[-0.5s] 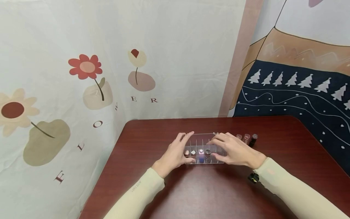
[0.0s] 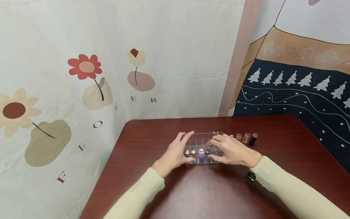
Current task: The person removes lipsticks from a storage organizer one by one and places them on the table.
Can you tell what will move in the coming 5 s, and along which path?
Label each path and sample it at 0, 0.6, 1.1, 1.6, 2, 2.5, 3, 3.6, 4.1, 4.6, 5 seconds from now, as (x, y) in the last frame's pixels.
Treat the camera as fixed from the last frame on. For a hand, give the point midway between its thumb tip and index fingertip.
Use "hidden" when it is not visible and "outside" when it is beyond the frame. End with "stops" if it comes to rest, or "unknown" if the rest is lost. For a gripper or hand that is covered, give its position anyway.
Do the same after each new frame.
clear lipstick with silver top: (208, 155) (208, 155) (208, 155) (209, 155) (209, 155) (209, 152) (211, 149) (216, 143) (221, 141) (224, 140) (226, 140)
right hand: (204, 152) (203, 152) (202, 153) (204, 153) (204, 152) (206, 150) (208, 145) (214, 140) (217, 137) (222, 137) (225, 138)

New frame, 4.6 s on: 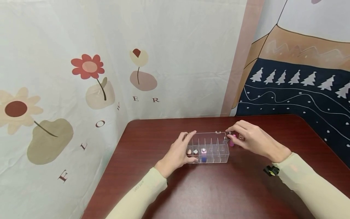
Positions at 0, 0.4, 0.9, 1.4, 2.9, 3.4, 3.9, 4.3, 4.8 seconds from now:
clear lipstick with silver top: (226, 139) (229, 140) (232, 141) (233, 143) (234, 150) stops
right hand: (225, 136) (227, 137) (230, 138) (231, 141) (232, 146) (231, 147) (231, 146) (230, 145) (219, 143)

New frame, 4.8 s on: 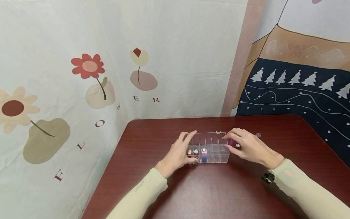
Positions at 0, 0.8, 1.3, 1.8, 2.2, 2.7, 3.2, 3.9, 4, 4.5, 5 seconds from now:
blue and pink gradient lipstick: (204, 155) (204, 155) (204, 155) (204, 156) (204, 156) (207, 150) (223, 139) (245, 138) (245, 139) (245, 145) (243, 148)
right hand: (220, 143) (204, 149) (199, 152) (198, 152) (198, 152) (203, 148) (220, 137) (242, 136) (243, 137) (241, 142) (239, 144)

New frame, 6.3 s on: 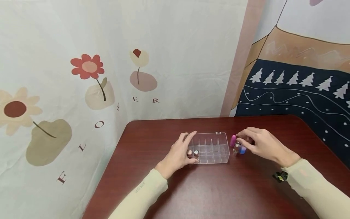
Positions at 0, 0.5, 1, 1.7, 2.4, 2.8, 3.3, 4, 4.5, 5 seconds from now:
clear brown lipstick with white top: (196, 155) (196, 155) (196, 155) (196, 155) (196, 156) (196, 155) (197, 154) (198, 152) (205, 147) (213, 145)
right hand: (234, 141) (212, 143) (198, 149) (191, 154) (190, 155) (190, 155) (190, 154) (193, 148) (201, 144) (211, 142)

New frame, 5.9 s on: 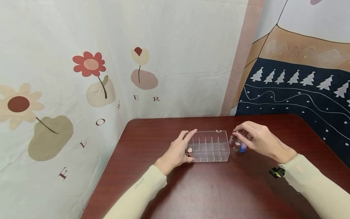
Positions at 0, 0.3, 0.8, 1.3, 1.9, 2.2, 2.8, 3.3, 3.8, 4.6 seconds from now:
clear brown lipstick with white top: (233, 139) (239, 138) (247, 136) (253, 136) (254, 139) (253, 140) (252, 145) stops
right hand: (229, 134) (236, 133) (245, 132) (252, 131) (252, 134) (252, 137) (249, 141) (248, 143) (247, 144) (249, 142)

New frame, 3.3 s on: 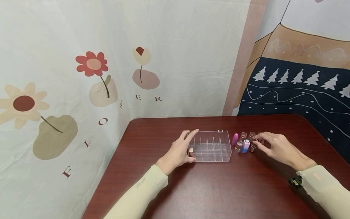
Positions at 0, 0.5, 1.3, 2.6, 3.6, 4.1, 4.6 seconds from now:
right hand: (250, 144) (249, 144) (251, 142) (211, 142) (190, 149) (187, 153) (187, 152)

